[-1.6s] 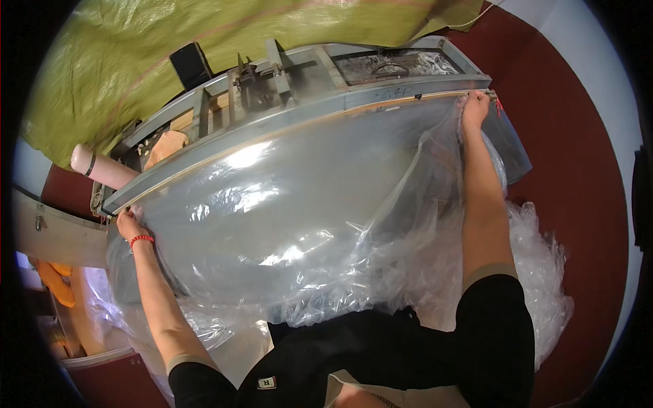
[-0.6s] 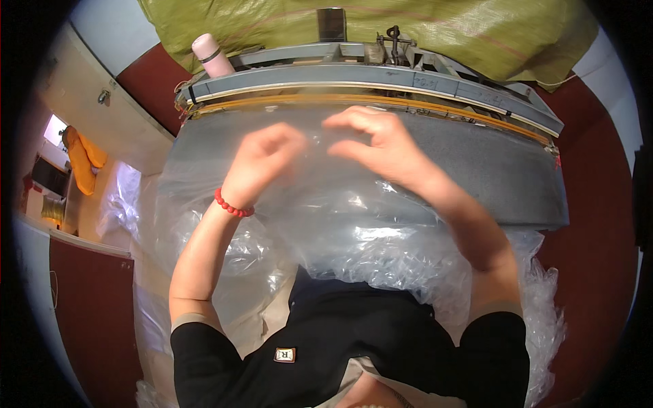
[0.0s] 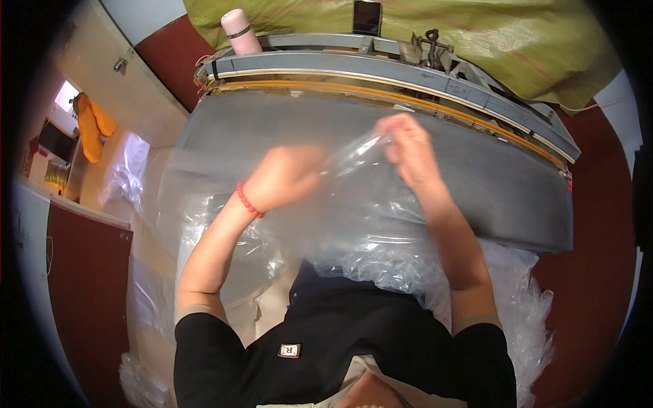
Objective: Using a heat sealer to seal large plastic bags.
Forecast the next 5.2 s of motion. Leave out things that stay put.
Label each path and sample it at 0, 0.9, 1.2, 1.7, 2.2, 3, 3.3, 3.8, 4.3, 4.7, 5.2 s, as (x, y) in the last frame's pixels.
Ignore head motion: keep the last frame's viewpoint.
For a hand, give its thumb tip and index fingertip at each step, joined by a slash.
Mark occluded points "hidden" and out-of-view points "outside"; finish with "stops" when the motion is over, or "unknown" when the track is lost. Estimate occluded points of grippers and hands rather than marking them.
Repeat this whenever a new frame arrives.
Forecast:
large clear plastic bag sheet: (342, 209) (347, 199) (400, 194) (429, 214) (426, 249) (356, 205) (366, 203) (378, 207) (414, 194) (413, 183) (402, 185)
left hand: (315, 171)/(313, 168) (213, 131)/(198, 120) (201, 112)/(195, 111) (493, 262)/(500, 251) (100, 293)/(101, 293) (265, 138)/(276, 113) (255, 142)/(254, 128) (285, 113)/(284, 107) (249, 90)/(250, 96) (244, 83)/(243, 92) (237, 88)/(240, 92)
right hand: (393, 123)/(387, 121) (572, 216)/(573, 222) (569, 214)/(571, 213) (568, 209)/(566, 215) (567, 210)/(566, 215) (571, 213)/(572, 218) (570, 211)/(571, 216) (591, 235)/(586, 231) (580, 190)/(576, 193) (559, 164)/(557, 168) (561, 162)/(562, 164)

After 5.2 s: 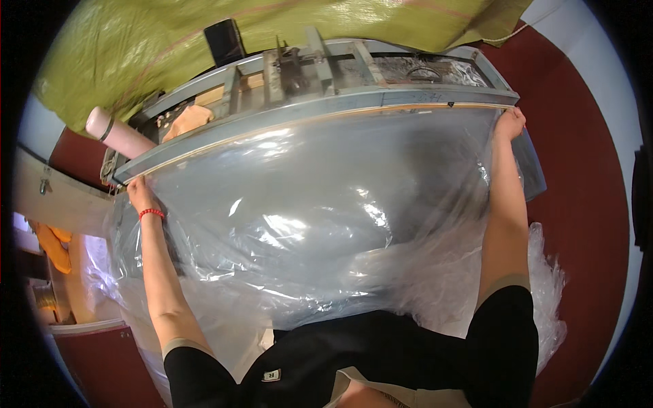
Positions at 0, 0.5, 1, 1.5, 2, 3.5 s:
large clear plastic bag sheet: (326, 214) (274, 241) (323, 259) (330, 263) (313, 267) (330, 247)
left hand: (139, 174)/(144, 177) (115, 223)/(117, 222) (197, 299)/(195, 287) (198, 311)/(199, 310) (127, 219)/(111, 205) (200, 184)/(202, 182)
right hand: (506, 104)/(508, 106) (318, 161)/(323, 159) (509, 160)/(510, 160) (513, 162)/(514, 164) (515, 166)/(517, 167) (527, 180)/(527, 180)

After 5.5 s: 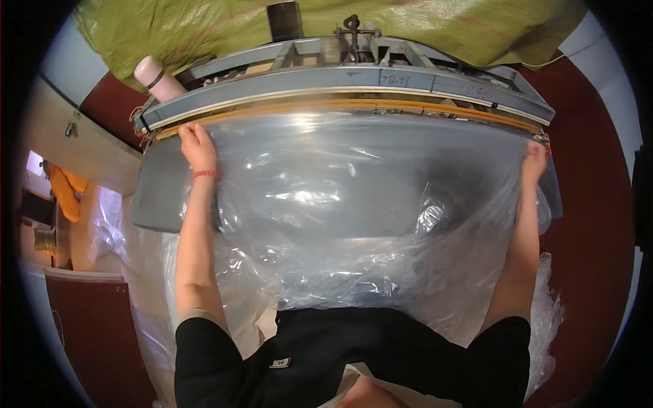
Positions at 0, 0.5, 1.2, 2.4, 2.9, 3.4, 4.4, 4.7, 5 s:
large clear plastic bag sheet: (357, 214) (354, 197) (341, 214) (322, 268) (369, 261) (351, 225) (392, 224) (411, 243) (411, 244)
left hand: (195, 127)/(196, 132) (189, 124)/(189, 129) (203, 155)/(193, 148) (293, 250)/(293, 236) (215, 278)/(216, 279) (203, 211)/(195, 192) (396, 300)/(418, 256) (418, 292)/(420, 286) (391, 275)/(391, 274)
right hand: (533, 144)/(532, 145) (513, 118)/(515, 123) (526, 197)/(527, 209) (393, 81)/(381, 91) (545, 126)/(537, 123) (548, 159)/(547, 157) (547, 173)/(547, 180) stops

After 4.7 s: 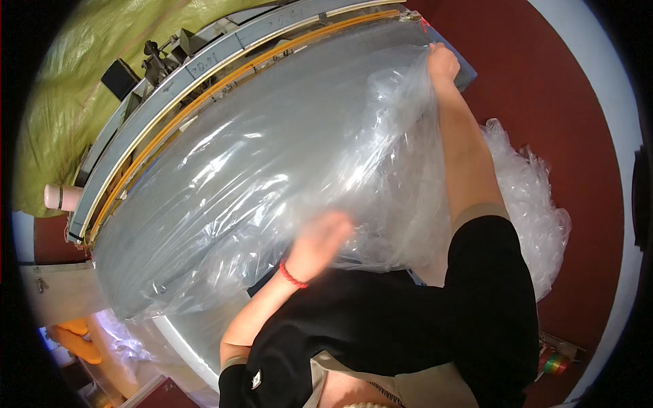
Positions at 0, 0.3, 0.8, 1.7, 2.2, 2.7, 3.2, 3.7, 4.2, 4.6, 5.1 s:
large clear plastic bag sheet: (321, 189) (320, 189) (277, 203) (255, 224) (210, 243) (242, 225) (253, 214) (261, 208) (258, 178) (253, 165) (252, 173)
left hand: (344, 231)/(345, 224) (307, 231)/(308, 229) (181, 274)/(181, 266) (142, 312)/(130, 296) (53, 302)/(52, 304) (134, 274)/(117, 261) (136, 239)/(134, 240) (136, 234)/(134, 232) (97, 235)/(101, 236) (101, 219)/(103, 222) (97, 226)/(100, 222)
right hand: (433, 45)/(439, 51) (433, 45)/(438, 50) (431, 45)/(436, 47) (435, 43)/(440, 47) (431, 42)/(437, 46) (436, 44)/(440, 47) (447, 43)/(447, 46) (479, 45)/(476, 40) (415, 15)/(413, 23) (377, 16)/(379, 19) (400, 18)/(403, 18)

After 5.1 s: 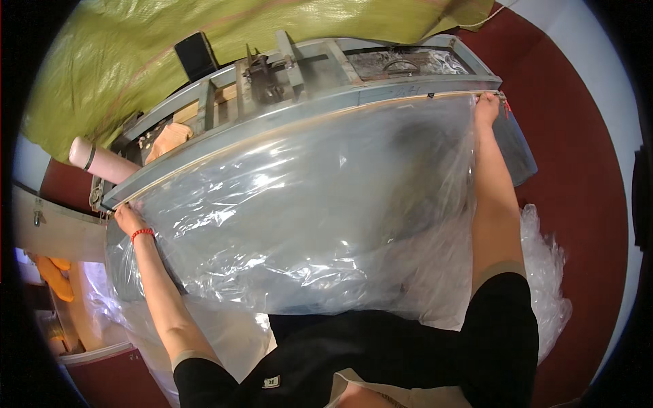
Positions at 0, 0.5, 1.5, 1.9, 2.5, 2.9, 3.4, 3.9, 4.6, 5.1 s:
large clear plastic bag sheet: (321, 214) (307, 229) (322, 209) (318, 211) (324, 239) (293, 279) (307, 250) (298, 255) (257, 256) (328, 234)
left hand: (125, 198)/(129, 195) (106, 238)/(104, 234) (130, 195)/(128, 196) (126, 199)/(127, 200) (127, 222)/(125, 220) (119, 244)/(116, 241) (117, 254)/(114, 252) (120, 252)/(117, 250) (111, 257)/(107, 258) (199, 286)/(180, 266)
right hand: (487, 94)/(488, 95) (474, 90)/(485, 92) (475, 94)/(483, 95) (479, 93)/(484, 94) (529, 117)/(534, 115) (361, 159)/(356, 126) (360, 205)/(353, 190) (345, 150)/(353, 153) (216, 202)/(219, 187) (438, 152)/(446, 153)

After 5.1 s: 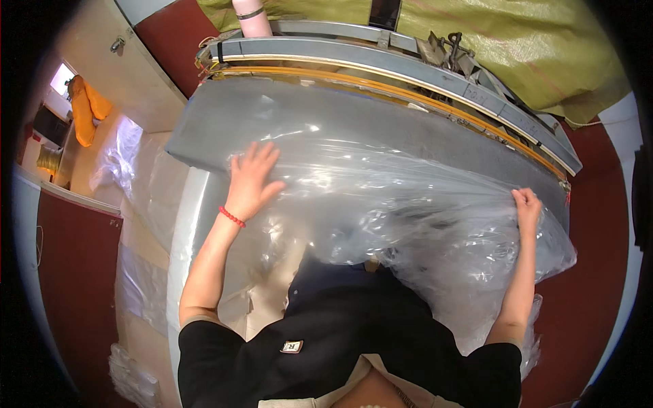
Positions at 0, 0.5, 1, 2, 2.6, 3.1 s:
large clear plastic bag sheet: (398, 209) (394, 220) (404, 217) (404, 206) (405, 181) (410, 180)
left hand: (274, 179)/(270, 150) (283, 235)/(291, 247) (254, 149)/(255, 129) (297, 105)/(291, 105) (280, 68)/(279, 73) (266, 70)/(267, 71)
right hand: (515, 191)/(518, 196) (532, 203)/(535, 209) (533, 204)/(535, 211) (537, 205)/(537, 212) (526, 146)/(527, 153) (533, 154)/(534, 156)

